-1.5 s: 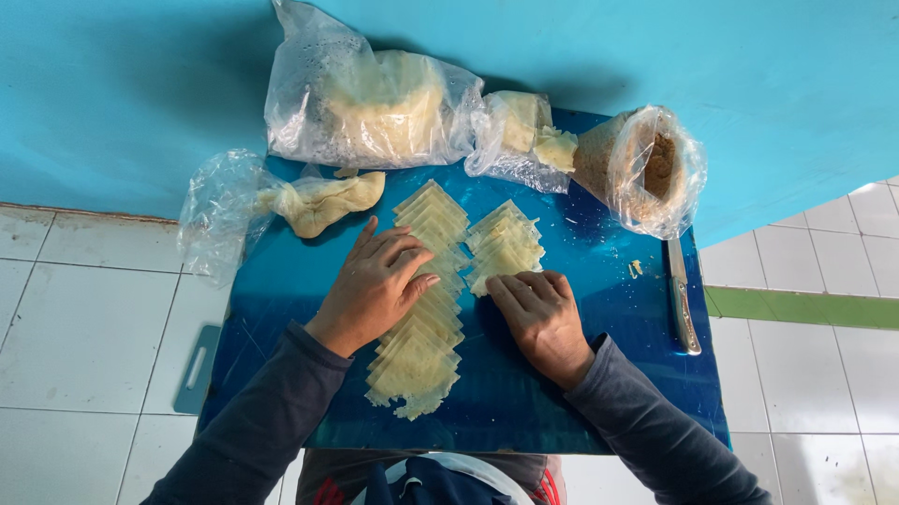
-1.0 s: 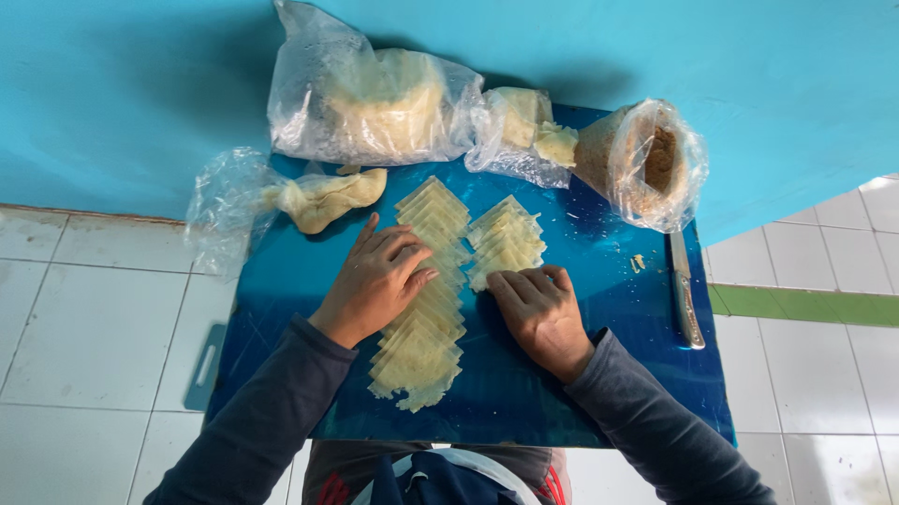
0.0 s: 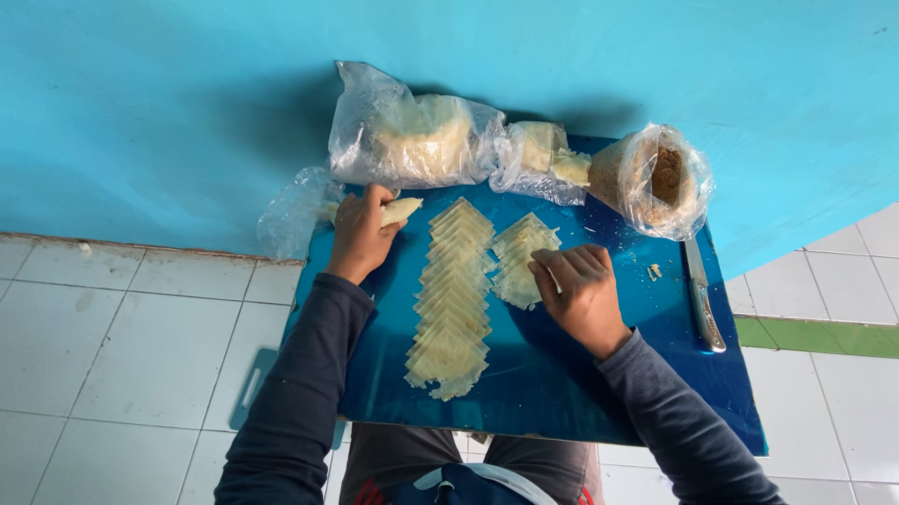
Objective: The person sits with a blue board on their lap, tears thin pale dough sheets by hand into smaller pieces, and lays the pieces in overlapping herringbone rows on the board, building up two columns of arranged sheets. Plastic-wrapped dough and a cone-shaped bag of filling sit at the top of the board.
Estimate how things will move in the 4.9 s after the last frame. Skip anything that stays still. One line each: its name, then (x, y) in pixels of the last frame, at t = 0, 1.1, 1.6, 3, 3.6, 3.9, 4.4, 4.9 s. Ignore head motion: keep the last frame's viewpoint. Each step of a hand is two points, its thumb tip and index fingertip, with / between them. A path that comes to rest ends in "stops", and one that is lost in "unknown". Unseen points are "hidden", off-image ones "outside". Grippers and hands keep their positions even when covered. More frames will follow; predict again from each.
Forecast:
knotted plastic bag of pale dough paste: (337, 212) (351, 207) (352, 208) (342, 209) (362, 222) stops
left hand: (414, 210)/(398, 185) (420, 208)/(407, 180) (420, 211)/(407, 183) (436, 212)/(419, 182) (509, 338)/(508, 282) (516, 341)/(510, 278) (521, 336)/(514, 276) (521, 332)/(509, 284)
right hand: (533, 263)/(537, 256) (437, 229)/(422, 207) (441, 233)/(429, 208) (576, 239)/(558, 214) (540, 297)/(524, 262) (548, 301)/(531, 264) (572, 275)/(537, 249) (557, 279)/(522, 262)

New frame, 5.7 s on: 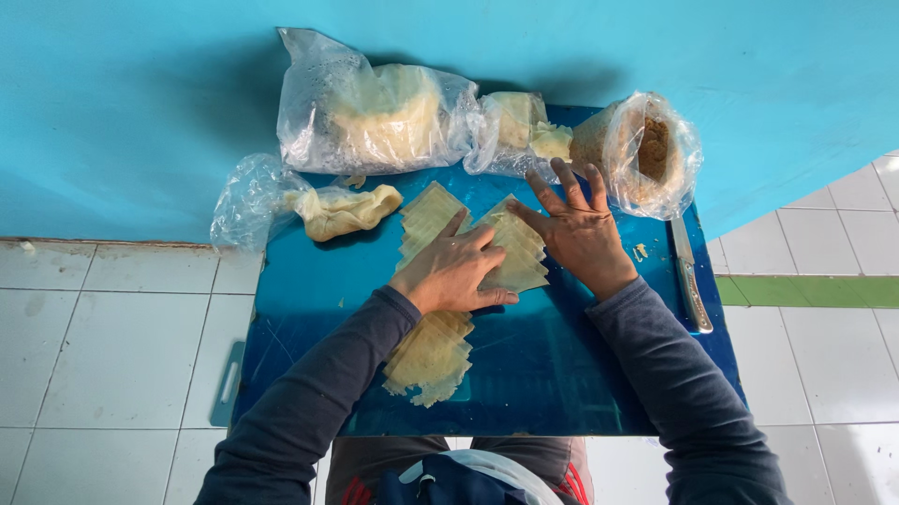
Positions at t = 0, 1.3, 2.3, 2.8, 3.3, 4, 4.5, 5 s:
knotted plastic bag of pale dough paste: (323, 212) (323, 212) (323, 212) (308, 199) (317, 193) (321, 192) (305, 199) (330, 201)
left hand: (516, 305)/(485, 266) (513, 304)/(482, 268) (493, 254)/(488, 228) (393, 193)/(393, 166) (398, 183)/(403, 164) (404, 183)/(405, 165) (388, 173)/(387, 146) (415, 322)/(402, 267)
right hand: (543, 218)/(512, 201) (543, 219)/(507, 203) (558, 204)/(534, 186) (508, 217)/(482, 201) (438, 216)/(426, 173) (438, 218)/(421, 187) (439, 233)/(414, 217) (481, 339)/(444, 302)

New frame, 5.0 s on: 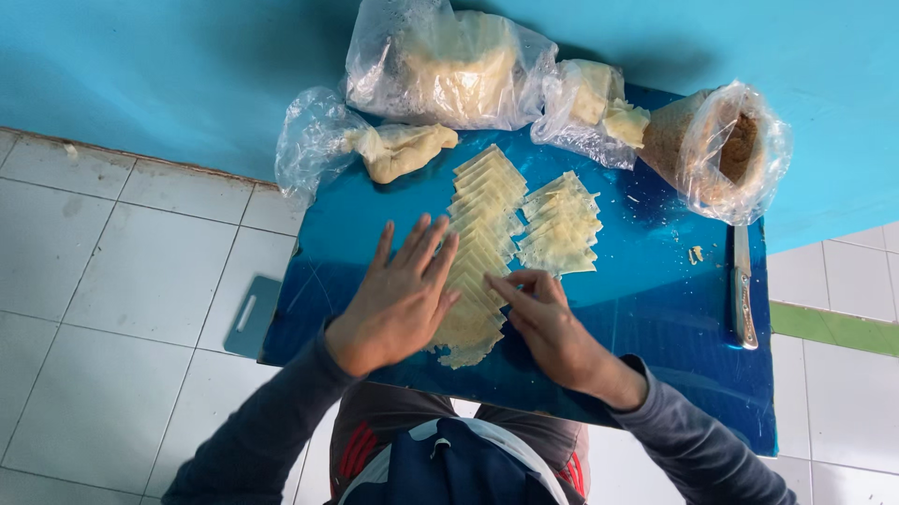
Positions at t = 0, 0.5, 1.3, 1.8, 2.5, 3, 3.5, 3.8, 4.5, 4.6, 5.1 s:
right hand: (517, 322)/(486, 278) (499, 333)/(464, 288) (500, 317)/(457, 301) (517, 274)/(470, 256) (530, 249)/(496, 224) (521, 243)/(478, 221) (548, 221)/(500, 196) (533, 237)/(486, 205) (541, 217)/(489, 201) (545, 209)/(493, 190) (551, 192)/(523, 166)

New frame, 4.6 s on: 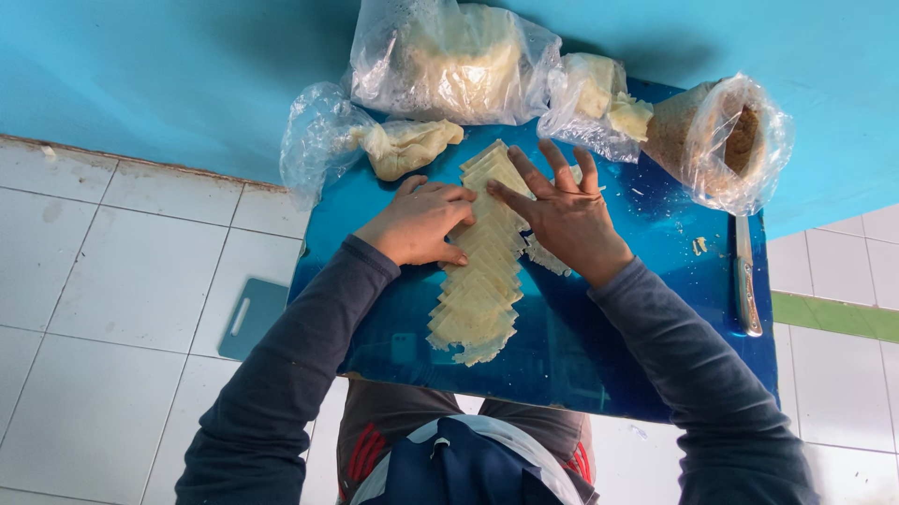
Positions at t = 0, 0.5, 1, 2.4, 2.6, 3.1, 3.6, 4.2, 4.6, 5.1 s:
knotted plastic bag of pale dough paste: (388, 146) (388, 146) (367, 146) (366, 145) (369, 145) (389, 154) stops
left hand: (464, 265)/(466, 227) (476, 226)/(469, 213) (449, 142)/(447, 116) (454, 139)/(450, 129) (449, 155)/(457, 133) (466, 200)/(480, 182) (480, 197)/(481, 188) stops
right hand: (543, 200)/(491, 182) (549, 183)/(521, 158) (534, 188)/(490, 163) (499, 181)/(470, 155) (549, 172)/(519, 145) (531, 219)/(492, 179) (551, 194)/(503, 169) (535, 169)/(495, 144) (536, 162)/(511, 139) (535, 161)/(503, 135)

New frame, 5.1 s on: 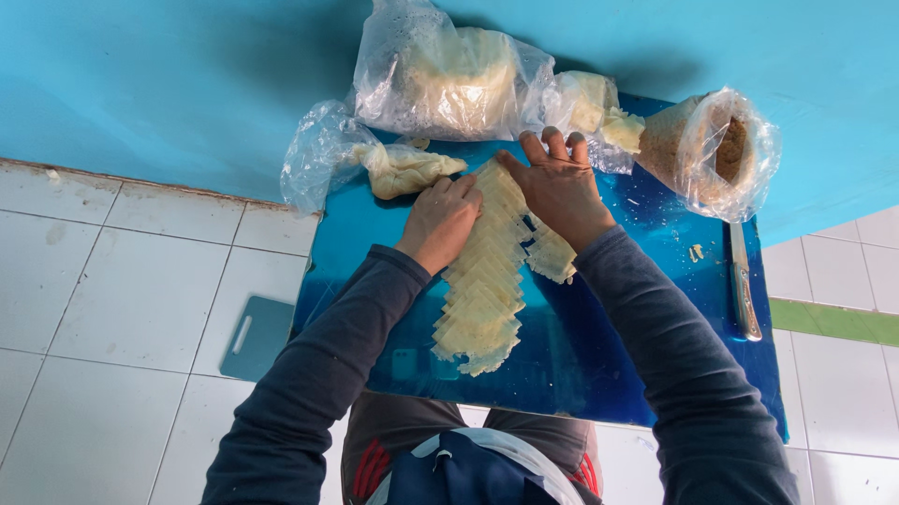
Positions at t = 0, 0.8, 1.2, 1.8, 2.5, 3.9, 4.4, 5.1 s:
thin dough sheet with ragged edge: (476, 338) (476, 338) (476, 338) (476, 338) (476, 338) (466, 335) (470, 336) (608, 277)
left hand: (477, 209)/(479, 199) (470, 210)/(475, 200) (476, 209)/(475, 200) (475, 209)/(475, 199) (480, 208)/(478, 200) (456, 371)/(439, 334) (459, 327)/(455, 311) (505, 352)/(494, 325)
right hand: (531, 173)/(500, 149) (535, 184)/(511, 155) (535, 207)/(508, 186) (537, 246)/(498, 229) (705, 257)/(711, 225) (488, 327)/(481, 304) (479, 335)/(477, 292) (608, 274)/(620, 245)

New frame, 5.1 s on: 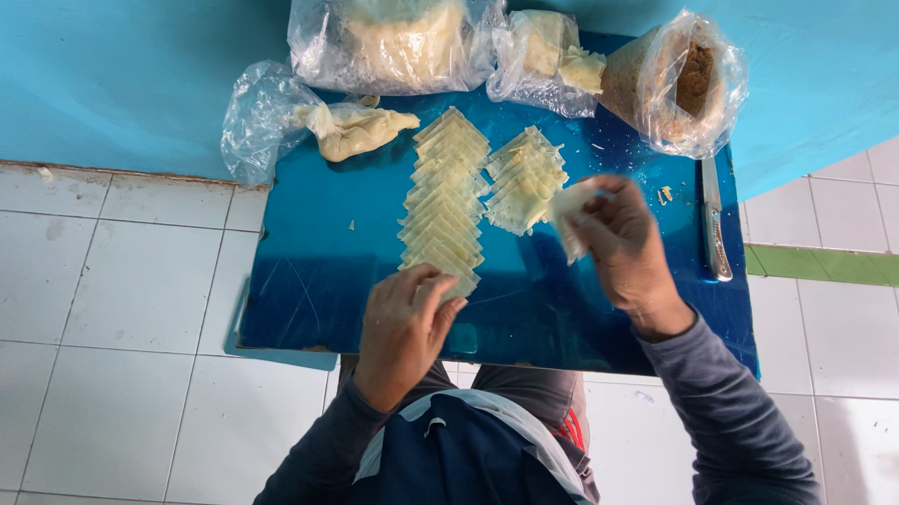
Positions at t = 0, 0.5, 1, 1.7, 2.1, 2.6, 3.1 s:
thin dough sheet with ragged edge: (572, 220) (540, 257) (537, 260) (533, 280) stops
left hand: (465, 302)/(452, 276) (508, 307)/(504, 278) (509, 289)/(508, 277) (488, 300)/(495, 279) (505, 299)/(501, 280) (502, 290)/(497, 279) (497, 296)/(494, 282)
right hand: (571, 217)/(583, 186) (530, 303)/(521, 267) (562, 257)/(557, 231) (766, 170)/(769, 154) (695, 134)/(710, 122) (723, 116)/(726, 104) (701, 125)/(700, 119)

